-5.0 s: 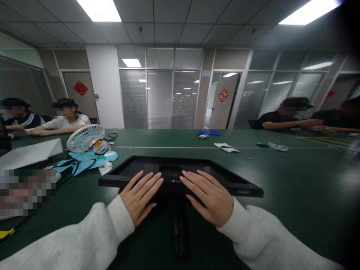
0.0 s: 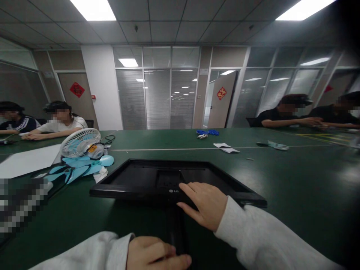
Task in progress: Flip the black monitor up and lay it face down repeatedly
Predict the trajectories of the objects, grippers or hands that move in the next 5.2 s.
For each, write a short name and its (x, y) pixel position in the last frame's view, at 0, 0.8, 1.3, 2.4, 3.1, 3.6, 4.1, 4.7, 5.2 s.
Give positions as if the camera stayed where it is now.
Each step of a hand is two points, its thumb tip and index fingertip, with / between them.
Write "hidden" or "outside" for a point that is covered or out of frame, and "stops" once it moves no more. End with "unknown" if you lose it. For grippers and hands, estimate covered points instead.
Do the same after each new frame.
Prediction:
black LG monitor with stand neck: (172, 181) (172, 186) (198, 168) (244, 165) (245, 167) (246, 166) (247, 167) (242, 165) (202, 168)
black monitor bezel frame: (172, 178) (172, 182) (199, 165) (246, 162) (248, 164) (250, 164) (251, 164) (248, 162) (207, 164)
left hand: outside/(188, 262) (172, 262)/(186, 254) (172, 255)/(188, 234) (171, 258)/(185, 244) unknown
right hand: (180, 204)/(180, 189) (184, 207)/(179, 193) (196, 177)/(197, 170) (247, 164)/(255, 168) (250, 165)/(257, 168) (245, 173)/(240, 160) (246, 173)/(239, 160) (234, 172)/(229, 160) (204, 183)/(193, 169)

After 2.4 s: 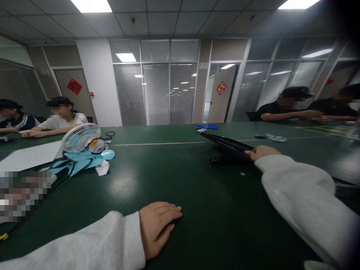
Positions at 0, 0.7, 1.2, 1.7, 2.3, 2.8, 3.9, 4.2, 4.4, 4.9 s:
black LG monitor with stand neck: (243, 152) (244, 154) (244, 154) (246, 153) (241, 152) (202, 155) (172, 172) stops
black monitor bezel frame: (245, 149) (247, 151) (249, 151) (250, 150) (247, 148) (206, 151) (173, 165) stops
right hand: (246, 151)/(254, 155) (248, 152)/(255, 155) (244, 160)/(239, 148) (245, 159)/(238, 148) (233, 159)/(229, 148) (204, 169)/(193, 156) (196, 192)/(178, 182) (197, 191)/(178, 182) (194, 199)/(177, 181) (188, 178)/(189, 175)

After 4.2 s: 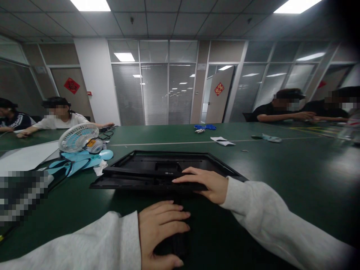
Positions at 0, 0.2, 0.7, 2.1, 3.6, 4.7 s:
left hand: (181, 268)/(193, 230) (182, 268)/(194, 230) (181, 266)/(193, 220) (167, 211)/(176, 185) (165, 211)/(174, 186) (165, 206)/(172, 179)
right hand: (195, 191)/(176, 182) (192, 198)/(176, 180) (186, 178)/(187, 175) (187, 179)/(190, 174) (190, 175)/(188, 169) (189, 180)/(185, 174)

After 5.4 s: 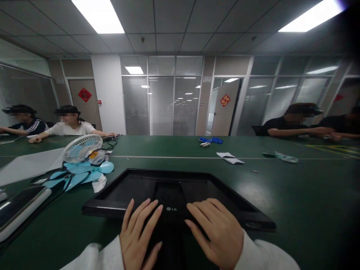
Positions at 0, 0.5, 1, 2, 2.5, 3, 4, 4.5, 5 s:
black LG monitor with stand neck: (170, 196) (171, 200) (170, 199) (172, 192) (169, 181) (172, 177) (172, 172) stops
black monitor bezel frame: (170, 192) (171, 196) (170, 196) (172, 190) (169, 179) (172, 175) (172, 171) stops
left hand: (154, 235)/(163, 208) (154, 239)/(163, 211) (151, 241)/(162, 212) (155, 230)/(164, 207) (158, 214)/(164, 197) (161, 207)/(168, 194) (160, 203)/(168, 189) stops
right hand: (191, 220)/(185, 209) (191, 224)/(187, 212) (190, 225)/(186, 213) (193, 228)/(184, 205) (189, 208)/(179, 195) (188, 200)/(181, 191) (189, 191)/(182, 185) stops

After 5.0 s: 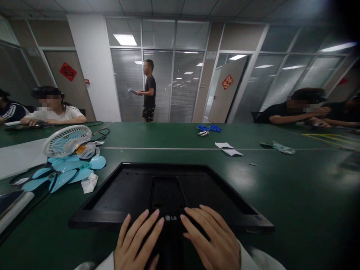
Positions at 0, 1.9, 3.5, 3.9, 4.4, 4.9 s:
right hand: (189, 229)/(181, 217) (185, 228)/(175, 224) (225, 225)/(217, 194) (232, 199)/(226, 188) (203, 162)/(203, 150) (182, 166)/(185, 157)

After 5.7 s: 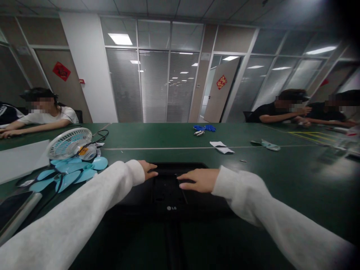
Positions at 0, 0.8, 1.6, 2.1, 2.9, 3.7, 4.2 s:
black LG monitor with stand neck: (168, 190) (168, 190) (216, 165) (244, 169) stops
black monitor bezel frame: (168, 187) (168, 187) (218, 162) (246, 166) (248, 166) (262, 170) (259, 168)
left hand: (157, 175)/(156, 168) (170, 247)/(180, 219) (167, 238)/(174, 216) (167, 238)/(173, 216) unknown
right hand: (180, 188)/(176, 179) (183, 222)/(180, 200) (212, 175)/(220, 173) (235, 173)/(245, 175) (251, 177)/(259, 181) (257, 179)/(268, 183) (246, 177)/(253, 173)

